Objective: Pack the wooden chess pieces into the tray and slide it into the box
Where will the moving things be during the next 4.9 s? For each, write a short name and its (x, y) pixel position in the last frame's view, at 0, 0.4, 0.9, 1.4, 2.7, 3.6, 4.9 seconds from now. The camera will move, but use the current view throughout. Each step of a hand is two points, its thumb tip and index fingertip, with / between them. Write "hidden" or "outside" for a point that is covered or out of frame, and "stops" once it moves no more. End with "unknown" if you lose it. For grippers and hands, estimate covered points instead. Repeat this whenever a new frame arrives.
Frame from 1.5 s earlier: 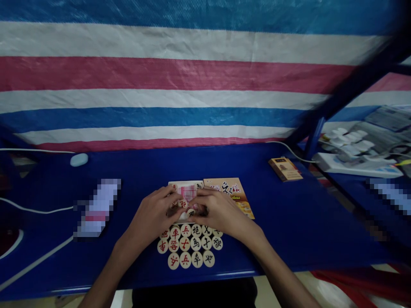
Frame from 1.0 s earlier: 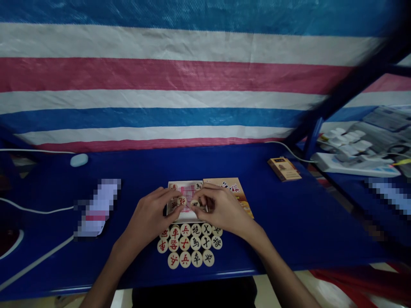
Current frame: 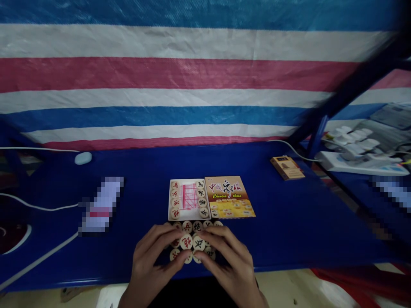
wooden chess piece, red soldier: (175, 193) (175, 193) (175, 193) (175, 193) (175, 193) hidden (183, 195)
wooden chess piece, black chariot: (201, 192) (201, 192) (201, 192) (201, 192) (201, 192) hidden (192, 195)
left hand: (184, 248)/(185, 235) (182, 249)/(186, 236) (182, 249)/(180, 248) (181, 248)/(181, 251) (181, 248)/(184, 245) (175, 190)/(175, 192) (185, 198)/(182, 192)
right hand: (202, 253)/(199, 236) (204, 254)/(201, 236) (204, 253)/(206, 255) (204, 252)/(204, 251) (210, 255)/(205, 248) (206, 192)/(204, 193) (192, 199)/(193, 193)

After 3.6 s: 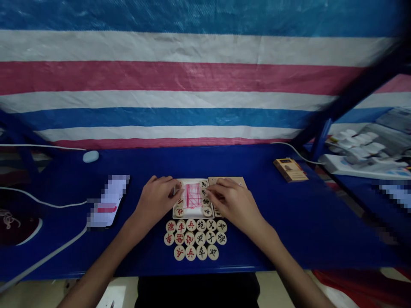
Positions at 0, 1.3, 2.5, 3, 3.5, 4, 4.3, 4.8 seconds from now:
wooden chess piece, red soldier: hidden (187, 194) (188, 192) (182, 223) (188, 230) (188, 228) (188, 229) (172, 241)
wooden chess piece, black chariot: hidden (196, 194) (198, 192) (212, 225) (201, 228) (200, 229) (201, 228) (216, 241)
left hand: (180, 189)/(179, 190) (189, 197)/(186, 191) (188, 197)/(192, 187) (183, 227)/(183, 215) (186, 237)/(190, 225) (188, 236)/(188, 223) (188, 236)/(187, 224) (170, 247)/(172, 236)
right hand: (210, 192)/(207, 192) (196, 198)/(197, 192) (201, 199)/(195, 188) (212, 233)/(214, 219) (205, 238)/(202, 223) (203, 240)/(201, 224) (204, 237)/(201, 223) (221, 252)/(217, 236)

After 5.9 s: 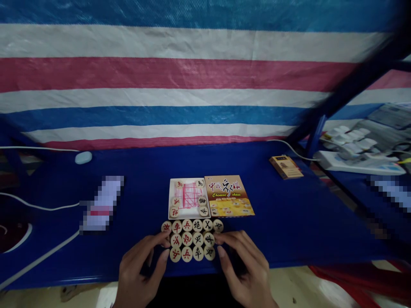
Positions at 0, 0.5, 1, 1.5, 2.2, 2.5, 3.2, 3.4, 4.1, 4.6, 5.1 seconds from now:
wooden chess piece, red horse: (179, 184) (179, 184) (179, 184) (178, 186) (183, 188) (188, 187) (183, 231) (184, 233) (160, 247) (165, 242) (165, 242)
wooden chess piece, black horse: (200, 183) (200, 183) hidden hidden (194, 191) (199, 187) (198, 234) (197, 233) (223, 245) (220, 240) (220, 240)
left hand: (163, 249)/(170, 234) (158, 197)/(162, 194) (176, 180)/(175, 179) (179, 185)/(175, 189) (184, 191)/(181, 187) (186, 192)/(190, 181) (182, 237)/(183, 226) (183, 238)/(185, 225) (156, 255)/(159, 239) (159, 250)/(160, 233) (165, 249)/(158, 227)
right hand: (224, 253)/(216, 240) (222, 204)/(215, 201) (200, 185)/(199, 187) (201, 186)/(198, 184) (194, 194)/(193, 187) (201, 194)/(194, 183) (200, 245)/(198, 227) (200, 243)/(197, 225) (227, 255)/(224, 239) (225, 250)/(221, 234) (219, 248)/(222, 229)

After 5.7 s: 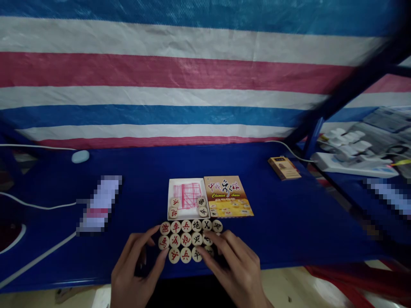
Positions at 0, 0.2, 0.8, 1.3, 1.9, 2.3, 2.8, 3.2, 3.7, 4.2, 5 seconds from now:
wooden chess piece, red soldier: (174, 202) (174, 202) (174, 202) (175, 200) (180, 197) (188, 199) (176, 223) (183, 225) (185, 232) (178, 228) (181, 232)
wooden chess piece, black elephant: (202, 201) (202, 201) (202, 201) (201, 199) (200, 197) (200, 198) (200, 226) (196, 226) (197, 232) stops
left hand: (162, 247)/(158, 227) (154, 233)/(157, 219) (175, 187)/(177, 189) (178, 198)/(176, 196) (181, 199)/(181, 195) (184, 207)/(194, 194) (178, 228)/(173, 216) (181, 231)/(182, 217) (180, 237)/(183, 224) (175, 234)/(177, 219) (180, 238)/(179, 226)
right hand: (206, 250)/(204, 234) (210, 249)/(208, 235) (200, 197)/(199, 196) (198, 199)/(198, 196) (199, 199)/(200, 196) (204, 205)/(196, 190) (203, 234)/(202, 219) (199, 235)/(197, 220) (199, 241)/(197, 224) (197, 241)/(195, 224) (196, 241)/(194, 224)

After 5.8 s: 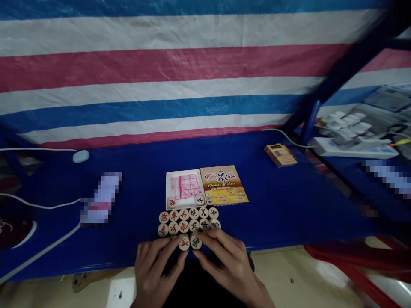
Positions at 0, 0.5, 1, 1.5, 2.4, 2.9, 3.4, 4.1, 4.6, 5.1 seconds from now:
wooden chess piece, red cannon: (171, 203) (171, 203) (171, 203) (171, 203) (171, 203) (172, 202) (173, 200) (174, 195) (173, 210) (179, 228)
wooden chess piece, black soldier: (200, 200) (200, 200) (200, 200) (200, 200) (200, 198) (200, 198) (198, 197) (196, 193) (196, 208) (192, 227)
left hand: (178, 248)/(182, 236) (159, 245)/(164, 236) (165, 197)/(169, 195) (166, 204)/(172, 200) (174, 202)/(176, 197) (174, 200)/(175, 196) (177, 203)/(175, 195) (175, 196)/(175, 192) (174, 217)/(175, 202) (183, 236)/(178, 221)
right hand: (202, 253)/(196, 235) (211, 248)/(204, 236) (207, 199)/(202, 197) (205, 202)/(205, 211) (197, 200)/(196, 195) (197, 200)/(195, 195) (196, 202)/(194, 194) (195, 196)/(194, 190) (199, 217)/(195, 198) (193, 237)/(192, 222)

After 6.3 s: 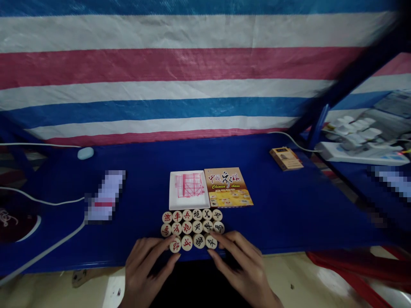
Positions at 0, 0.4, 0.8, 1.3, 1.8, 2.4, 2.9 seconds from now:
folded chessboard sheet with red lines: (189, 185) (189, 185) (189, 185) (189, 185) (190, 186) (189, 179) (184, 167)
left hand: (171, 252)/(175, 238) (171, 250)/(175, 237) (153, 232)/(157, 223) (180, 169)/(182, 167) (179, 175)/(182, 172) (180, 177)/(177, 179) (170, 169)/(170, 173)
right hand: (217, 249)/(212, 233) (218, 250)/(213, 234) (229, 239)/(220, 231) (192, 180)/(190, 175) (195, 184)/(196, 181) (203, 176)/(201, 176) (202, 175)/(198, 164)

